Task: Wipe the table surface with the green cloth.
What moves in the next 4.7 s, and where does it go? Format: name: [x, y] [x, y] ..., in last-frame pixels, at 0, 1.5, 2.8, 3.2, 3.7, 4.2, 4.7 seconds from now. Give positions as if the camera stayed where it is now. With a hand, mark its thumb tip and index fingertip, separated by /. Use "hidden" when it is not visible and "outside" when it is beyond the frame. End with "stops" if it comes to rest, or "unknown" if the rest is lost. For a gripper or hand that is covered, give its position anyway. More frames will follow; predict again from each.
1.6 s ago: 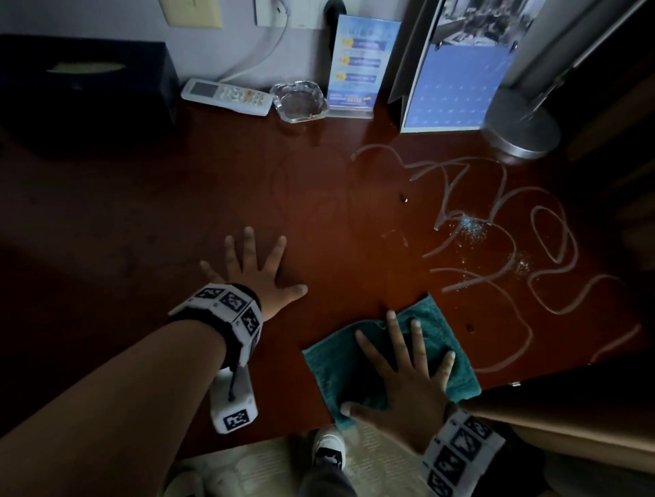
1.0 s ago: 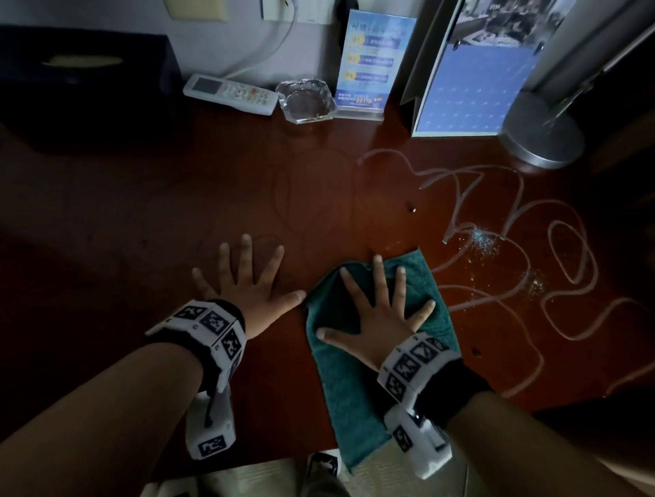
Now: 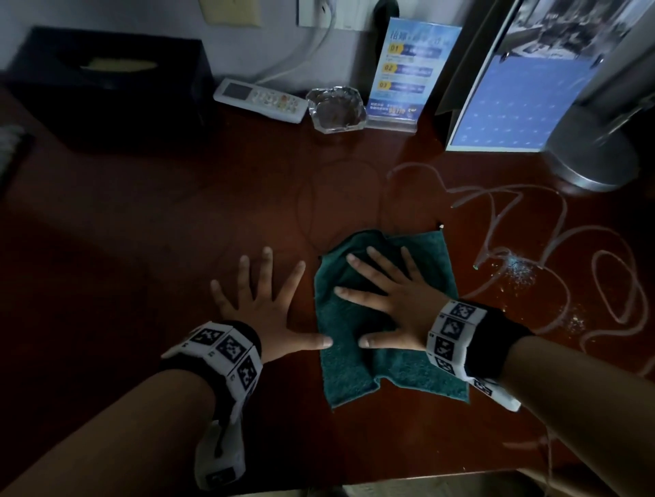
green cloth: [389, 314] [356, 207] [443, 224] [454, 242] [459, 235] [466, 265] [480, 316]
left hand: [334, 342]/[302, 262] [326, 324]/[305, 264] [326, 324]/[303, 263] [325, 325]/[303, 264] [326, 324]/[304, 262] [328, 314]/[302, 262] [393, 328]/[385, 279]
right hand: [358, 339]/[335, 287] [352, 225]/[324, 186] [419, 231]/[451, 190] [434, 254]/[449, 211] [420, 246]/[441, 206] [423, 278]/[451, 237] [430, 334]/[459, 285]

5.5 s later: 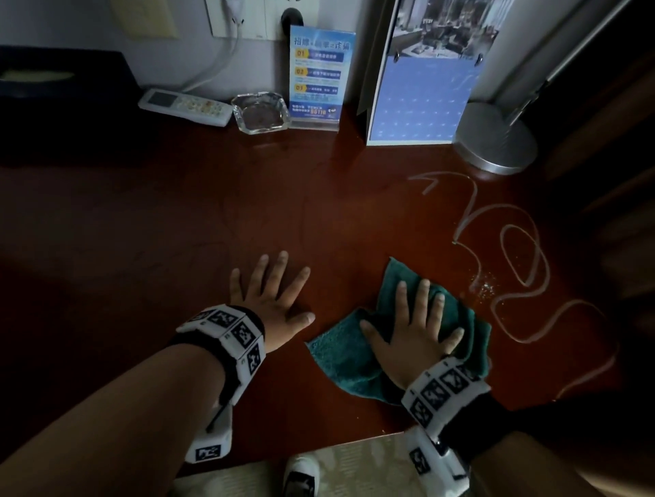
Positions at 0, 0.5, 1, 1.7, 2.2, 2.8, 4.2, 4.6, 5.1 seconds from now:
green cloth: [399, 338] [412, 391] [416, 372] [365, 303] [367, 335] [412, 361] [390, 228] [383, 222] [392, 185]
left hand: [314, 313]/[307, 269] [314, 314]/[306, 268] [286, 313]/[287, 267] [261, 321]/[249, 268] [263, 318]/[250, 266] [315, 268]/[303, 226] [323, 277]/[309, 231] [326, 275]/[312, 230] [328, 276]/[313, 229]
right hand: [360, 317]/[402, 282] [363, 383]/[392, 339] [362, 359]/[388, 307] [320, 332]/[296, 266] [323, 328]/[317, 291] [374, 402]/[367, 351] [381, 215]/[375, 191] [379, 261]/[355, 219] [355, 207]/[360, 168]

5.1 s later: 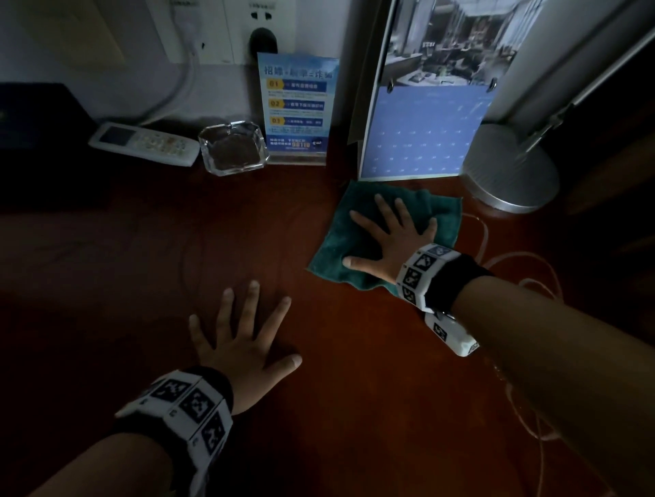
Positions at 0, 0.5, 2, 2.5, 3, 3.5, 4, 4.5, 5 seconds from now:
green cloth: [387, 236] [426, 235] [473, 314] [491, 421] [508, 492] [507, 462] [484, 373] [497, 363] [488, 338]
left hand: [307, 361]/[290, 299] [305, 359]/[290, 299] [305, 357]/[289, 296] [328, 355]/[306, 295] [407, 399]/[392, 329] stops
right hand: [343, 263]/[350, 213] [377, 239]/[404, 202] [417, 310]/[461, 270] [424, 419]/[476, 364] [450, 494]/[508, 435] [445, 419]/[504, 377] [440, 318]/[497, 298] [469, 356]/[457, 310] [452, 337]/[452, 288]

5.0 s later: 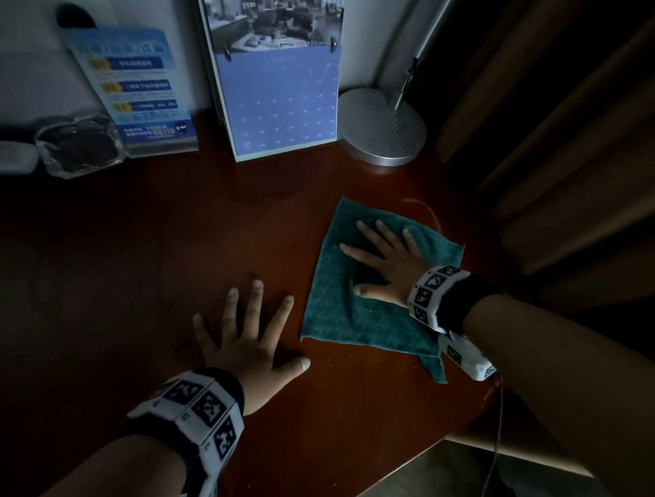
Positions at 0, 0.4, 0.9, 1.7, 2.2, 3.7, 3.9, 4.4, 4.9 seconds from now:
green cloth: [381, 282] [380, 246] [422, 257] [458, 339] [395, 384] [307, 388] [345, 385] [420, 364] [383, 395]
left hand: [313, 361]/[291, 298] [312, 362]/[291, 298] [313, 361]/[290, 297] [312, 358]/[290, 295] [326, 390]/[318, 324] [293, 444]/[285, 397] [341, 418]/[341, 360] [323, 420]/[324, 357] outside/[93, 426]
right hand: [351, 290]/[342, 244] [357, 242]/[360, 203] [405, 268]/[416, 227] [430, 335]/[461, 298] [356, 390]/[391, 329] [279, 437]/[280, 350] [331, 403]/[330, 337] [403, 375]/[421, 315] [340, 407]/[389, 359]

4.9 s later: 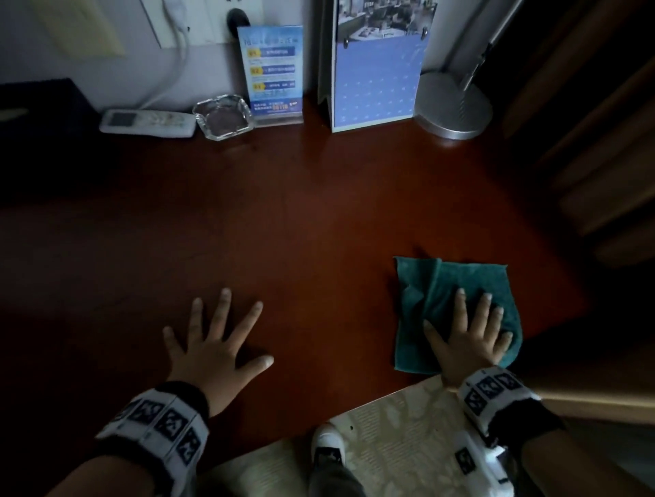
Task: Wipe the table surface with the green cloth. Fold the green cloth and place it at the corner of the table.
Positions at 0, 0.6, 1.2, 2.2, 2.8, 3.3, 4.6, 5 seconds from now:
green cloth: [455, 313] [406, 329] [290, 355] [206, 395] [69, 438] outside outside outside
left hand: [273, 357]/[258, 302] [274, 357]/[259, 302] [188, 367]/[183, 317] [68, 393]/[75, 377] outside outside outside outside
right hand: [420, 320]/[460, 288] [365, 347]/[380, 301] [228, 383]/[249, 325] outside/[108, 464] outside outside outside outside

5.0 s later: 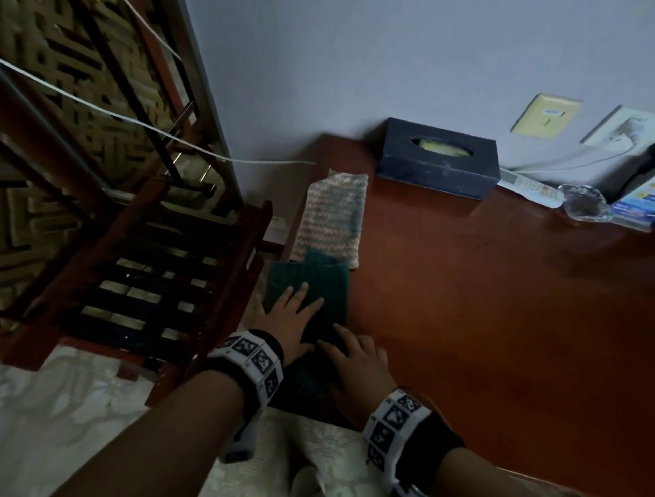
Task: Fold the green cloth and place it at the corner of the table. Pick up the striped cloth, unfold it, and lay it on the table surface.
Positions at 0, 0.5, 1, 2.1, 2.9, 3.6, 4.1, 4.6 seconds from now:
green cloth: [305, 323] [302, 335] [297, 336] [302, 333] stops
striped cloth: [333, 219] [333, 219] [333, 219] [438, 254] [488, 250] [476, 224] [454, 250] [443, 256]
left hand: [311, 345]/[322, 297] [299, 360]/[313, 301] [315, 286]/[305, 259] [468, 224]/[470, 207] [463, 217]/[453, 218] [415, 158]/[424, 158] [397, 246]/[384, 255] [395, 308]/[382, 278]
right hand: [325, 380]/[314, 337] [317, 353]/[319, 310] [345, 272]/[340, 250] [463, 253]/[446, 204] [550, 242]/[582, 236] [560, 210]/[575, 210] [529, 281]/[518, 278] [459, 257]/[451, 226]

